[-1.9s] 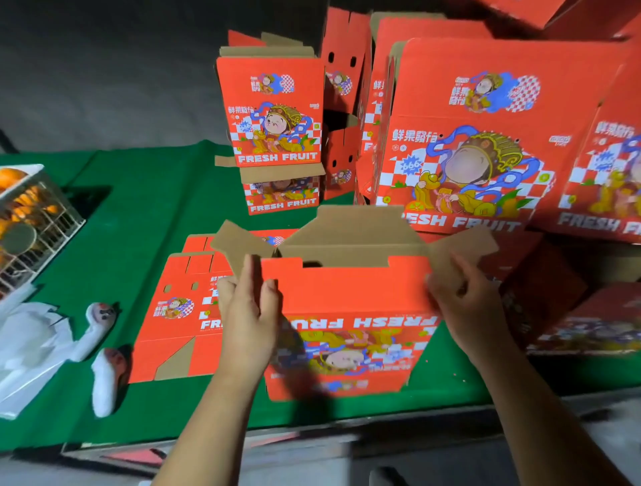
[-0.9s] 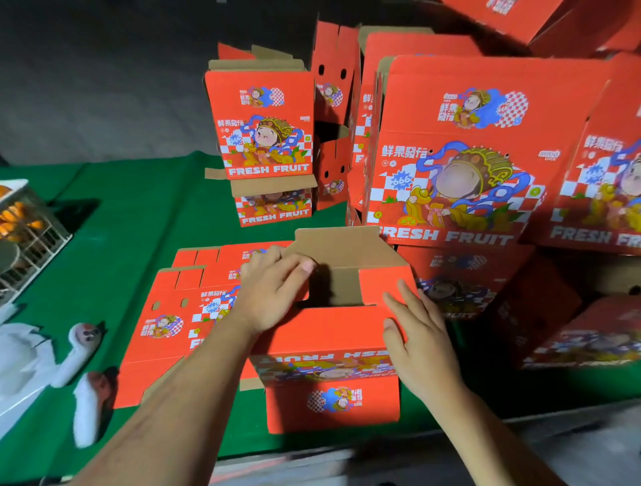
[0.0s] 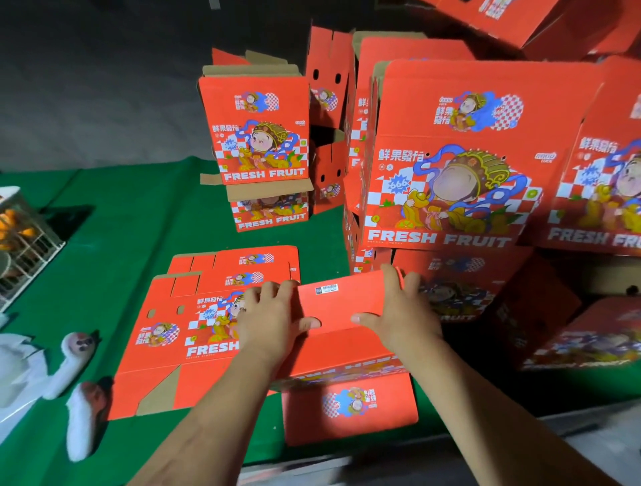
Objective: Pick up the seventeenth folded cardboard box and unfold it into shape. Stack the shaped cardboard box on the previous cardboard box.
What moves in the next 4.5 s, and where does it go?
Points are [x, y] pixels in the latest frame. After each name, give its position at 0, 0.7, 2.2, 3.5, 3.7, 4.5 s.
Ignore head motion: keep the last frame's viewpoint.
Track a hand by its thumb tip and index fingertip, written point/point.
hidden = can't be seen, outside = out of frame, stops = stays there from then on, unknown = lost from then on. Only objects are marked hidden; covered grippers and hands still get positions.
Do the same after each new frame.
red fresh fruit cardboard box: [340, 341] [319, 352] [261, 254] [280, 213] stops
red fresh fruit cardboard box: [195, 336] [195, 336] [195, 336] [217, 312] [235, 327] [340, 416]
left hand: [320, 321]/[292, 285] [208, 303]/[218, 294] [230, 300]/[220, 291] [256, 325]/[242, 322] [208, 353]/[181, 351] [220, 467]/[205, 468]
right hand: [353, 317]/[384, 264] [407, 283]/[375, 291] [298, 267]/[321, 240] [302, 331]/[324, 327] [322, 331]/[322, 333] [367, 342]/[388, 321]

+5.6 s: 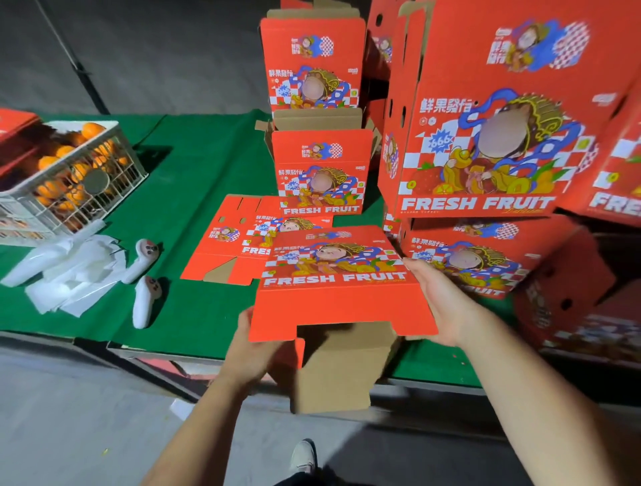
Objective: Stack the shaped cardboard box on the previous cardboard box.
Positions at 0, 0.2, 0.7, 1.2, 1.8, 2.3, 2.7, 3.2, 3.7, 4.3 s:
red fresh fruit cardboard box: [340, 306] [337, 313] [324, 294] [336, 310] [292, 259] [258, 213] [304, 209] [298, 240] [296, 244] [302, 248]
left hand: [294, 332]/[277, 323] [274, 321]/[254, 317] [260, 263]/[236, 241] [303, 289]/[311, 266] [242, 218]/[250, 217] [230, 234]/[243, 237] [327, 268]/[292, 226] [226, 202]/[240, 204] [236, 224]/[241, 252] [259, 243]/[228, 186]
right hand: [397, 262]/[382, 281] [390, 271]/[388, 283] [420, 238]/[391, 254] [397, 247]/[393, 252] [400, 212]/[384, 221] [259, 265]/[304, 226] [320, 218]/[370, 194] [378, 227]/[370, 213] [398, 202]/[414, 216] [364, 246]/[393, 209]

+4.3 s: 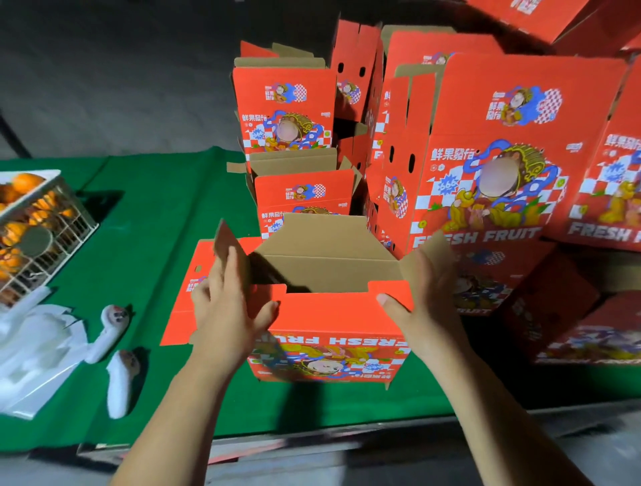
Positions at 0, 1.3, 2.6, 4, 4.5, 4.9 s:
red fresh fruit cardboard box: [325, 306] [321, 338] [286, 302] [304, 226] [306, 214] [295, 193]
red fresh fruit cardboard box: [195, 291] [195, 291] [195, 291] [279, 361] [297, 359] [297, 359]
left hand: [273, 304]/[235, 247] [296, 304]/[277, 299] [251, 343]/[236, 335] [225, 352]/[200, 359] [269, 244]/[256, 230] [259, 215]/[250, 220]
right hand: [385, 295]/[409, 255] [360, 270]/[367, 286] [351, 347]/[359, 300] [327, 261]/[338, 243] [329, 243]/[346, 237] [311, 211]/[330, 219]

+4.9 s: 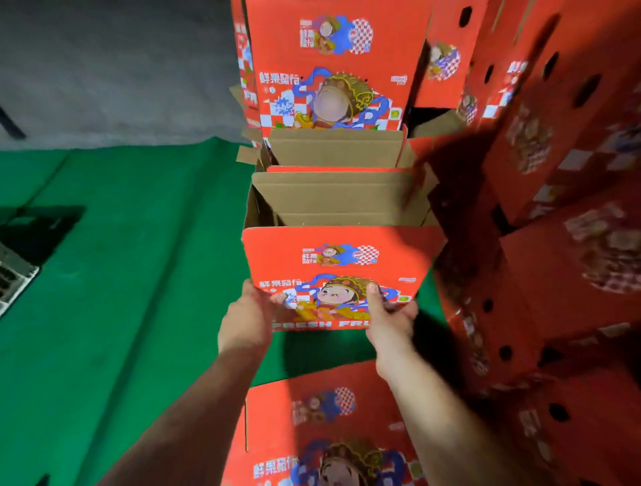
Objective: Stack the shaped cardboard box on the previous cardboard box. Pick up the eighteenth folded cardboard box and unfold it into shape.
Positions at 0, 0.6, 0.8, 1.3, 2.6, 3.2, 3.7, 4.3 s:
red fresh fruit cardboard box: [340, 256] [336, 220] [329, 230] stops
red fresh fruit cardboard box: [320, 436] [320, 436] [320, 436] [301, 473] [352, 436] [281, 418] [332, 399] [339, 410]
left hand: [276, 294]/[260, 299] [278, 262]/[268, 268] [289, 328]/[275, 319] outside/[235, 476] outside outside outside outside
right hand: [368, 286]/[396, 293] [360, 271]/[394, 265] [348, 327]/[372, 314] outside/[434, 438] outside outside/[407, 481] outside outside

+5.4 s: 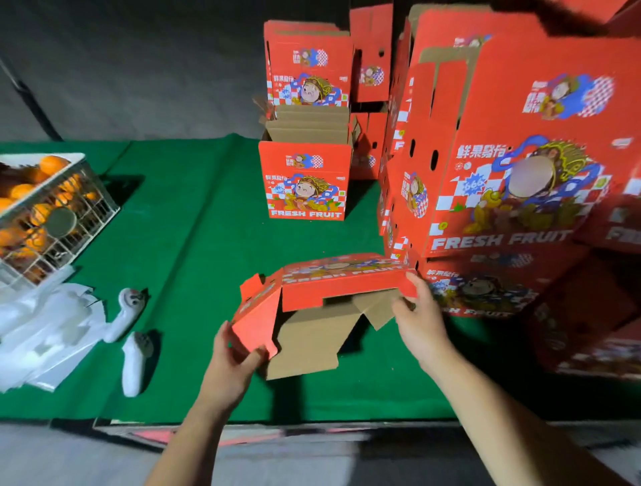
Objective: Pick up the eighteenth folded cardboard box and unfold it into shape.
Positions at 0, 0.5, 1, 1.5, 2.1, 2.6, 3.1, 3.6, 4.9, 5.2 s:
red fresh fruit cardboard box: [320, 306] [300, 268] [310, 279] [313, 283] [314, 284] [280, 254] [321, 240] [325, 261] [328, 310] [331, 313]
left hand: [260, 352]/[239, 327] [250, 289]/[224, 295] [267, 267]/[248, 240] [272, 274]/[235, 247] [238, 243]/[245, 234] [262, 280]/[250, 270] [272, 262]/[267, 250] [269, 232]/[273, 223] [254, 292]/[243, 290] [260, 308]/[227, 275]
right hand: [394, 299]/[405, 269] [390, 272]/[381, 250] [366, 260]/[359, 248] [363, 276]/[379, 237] [374, 268]/[413, 254] [321, 258]/[357, 224] [343, 285]/[365, 246] [384, 285]/[368, 277] [393, 307]/[403, 273] [397, 305]/[391, 287]

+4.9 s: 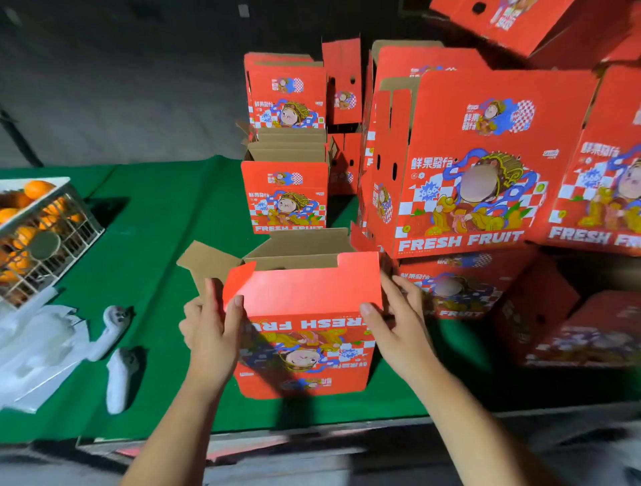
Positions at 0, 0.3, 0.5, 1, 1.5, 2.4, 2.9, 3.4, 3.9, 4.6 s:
red fresh fruit cardboard box: [306, 311] [308, 312] [309, 310] [308, 308] [304, 310] [304, 300] [302, 288] [300, 292] [295, 291] [290, 297]
left hand: [237, 298]/[227, 297] [242, 310]/[210, 282] [240, 304]/[223, 281] [247, 280]/[230, 270] [258, 292]/[232, 266] [253, 293]/[259, 266] [252, 281]/[226, 249] [266, 269]/[252, 242] [277, 248]/[269, 216] [283, 280]/[255, 254]
right hand: [363, 304]/[372, 274] [366, 301]/[362, 286] [364, 292]/[357, 282] [366, 280]/[377, 273] [364, 297]/[373, 240] [314, 281]/[318, 231] [336, 306]/[351, 275] [343, 305]/[357, 264] [348, 321]/[343, 278] [311, 282]/[315, 237]

